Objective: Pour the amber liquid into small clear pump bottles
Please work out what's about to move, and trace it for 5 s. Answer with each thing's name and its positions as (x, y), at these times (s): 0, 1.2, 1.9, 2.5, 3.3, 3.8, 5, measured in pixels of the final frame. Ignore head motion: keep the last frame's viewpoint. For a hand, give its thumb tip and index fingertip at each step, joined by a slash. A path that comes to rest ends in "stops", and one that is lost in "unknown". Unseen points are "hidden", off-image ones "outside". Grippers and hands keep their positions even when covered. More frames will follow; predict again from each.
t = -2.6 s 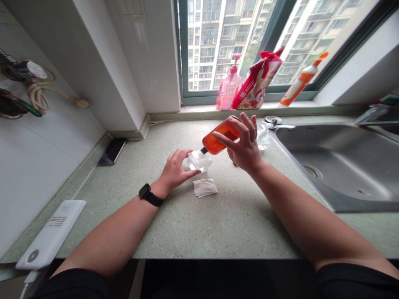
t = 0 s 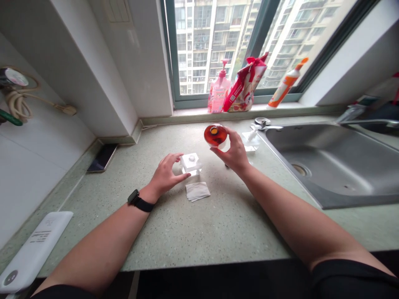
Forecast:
amber bottle: (216, 136) (224, 141) (221, 137) stops
white pump head with tube: hidden hidden (245, 164) (240, 143) (208, 138) (203, 146) (192, 156)
right hand: (212, 147)/(219, 129) (217, 145)/(233, 127) (246, 171)/(242, 161) (242, 150)/(238, 144) (207, 142)/(204, 138) (202, 151)/(196, 148) (193, 160)/(183, 155)

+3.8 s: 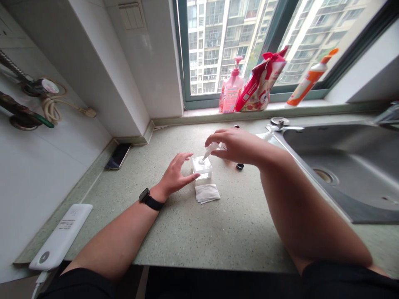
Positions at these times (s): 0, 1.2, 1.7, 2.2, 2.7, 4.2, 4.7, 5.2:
white pump head with tube: (213, 148) (202, 157) stops
right hand: (212, 153)/(207, 150) (203, 162)/(193, 157) (204, 162)/(192, 155) (197, 164)/(197, 157) (201, 167)/(192, 155) (198, 146)/(198, 152) (199, 144)/(199, 145) (201, 162)/(196, 153)

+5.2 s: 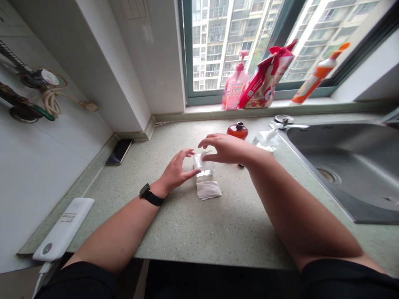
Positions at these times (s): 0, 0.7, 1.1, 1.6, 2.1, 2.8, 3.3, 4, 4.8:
small clear square bottle: (204, 165) (204, 166) (204, 166) (203, 165) (204, 166) (240, 153) (293, 159) (284, 158) (289, 154)
white pump head with tube: (204, 154) (204, 155) (205, 154) (205, 155) (205, 155) (244, 138) (295, 144) (286, 145) (288, 147)
left hand: (202, 172)/(195, 151) (201, 172)/(195, 151) (202, 172)/(194, 150) (202, 172)/(193, 150) (192, 160)/(189, 147) (191, 158)/(190, 149) (194, 161)/(192, 152) stops
right hand: (203, 159)/(198, 150) (205, 161)/(200, 158) (202, 161)/(201, 158) (202, 162)/(202, 157) (202, 162)/(201, 155) (240, 145)/(234, 139) (290, 153)/(284, 145) (283, 153)/(279, 144) (253, 120)/(258, 103)

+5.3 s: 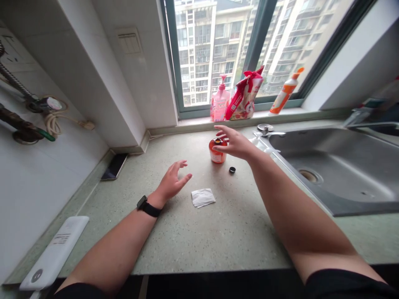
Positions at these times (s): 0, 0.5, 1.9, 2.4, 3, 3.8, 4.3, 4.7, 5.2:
amber bottle: (218, 151) (201, 157) (192, 166) (195, 169) (194, 169) (194, 170) (192, 168) (192, 167) (196, 171)
black bottle cap: (232, 170) (232, 170) (210, 157) (215, 159) (213, 160) (212, 164) (210, 163) (210, 163) (214, 167)
right hand: (214, 148)/(212, 130) (198, 159)/(196, 136) (211, 155)/(215, 157) (216, 159)/(216, 156) (213, 164)/(213, 160) (211, 168)/(211, 163) (218, 161)/(212, 163) (214, 166)/(211, 163) (214, 165)/(214, 170)

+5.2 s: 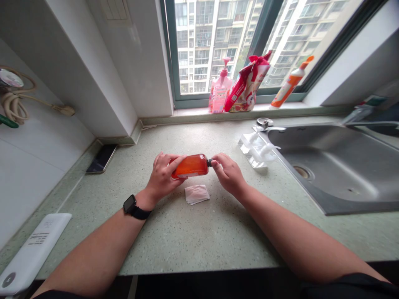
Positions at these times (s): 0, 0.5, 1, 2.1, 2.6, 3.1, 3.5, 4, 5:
amber bottle: (190, 167) (189, 165) (210, 148) (241, 146) stops
black bottle cap: (210, 163) (210, 161) (234, 145) (250, 133) stops
left hand: (186, 175)/(187, 157) (185, 175)/(186, 156) (186, 173)/(180, 151) (185, 172)/(184, 160) (183, 170)/(183, 159) (184, 170)/(184, 160) (183, 171)/(184, 163) (185, 171)/(185, 170) (187, 177)/(182, 182)
right hand: (210, 161)/(210, 166) (211, 165)/(206, 161) (233, 150)/(231, 144) (246, 138)/(252, 125) (211, 166)/(214, 171) (202, 196)/(198, 194) (199, 202)/(194, 198) (204, 176)/(207, 182) (206, 168)/(207, 171)

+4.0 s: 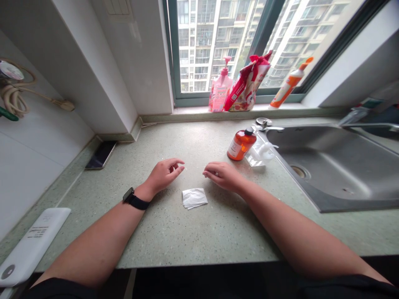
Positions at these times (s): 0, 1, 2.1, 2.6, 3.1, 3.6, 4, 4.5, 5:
amber bottle: (241, 145) (241, 145) (204, 149) (182, 160) (181, 158) (182, 158) (182, 158) (180, 156) (178, 156)
black bottle cap: (248, 133) (248, 133) (218, 134) (192, 145) (192, 145) (193, 147) (194, 147) (193, 147) (204, 132)
left hand: (184, 168)/(184, 167) (186, 174)/(181, 179) (185, 169)/(181, 155) (189, 173)/(181, 154) (187, 172)/(180, 152) (187, 171)/(179, 152) (187, 171)/(179, 151) (184, 168)/(175, 148) (186, 168)/(176, 149)
right hand: (202, 174)/(206, 179) (205, 165)/(206, 169) (212, 132)/(217, 139) (188, 146)/(193, 150) (192, 150)/(189, 140) (191, 151)/(192, 143) (193, 152)/(192, 140) (195, 148)/(189, 149) (204, 137)/(199, 135)

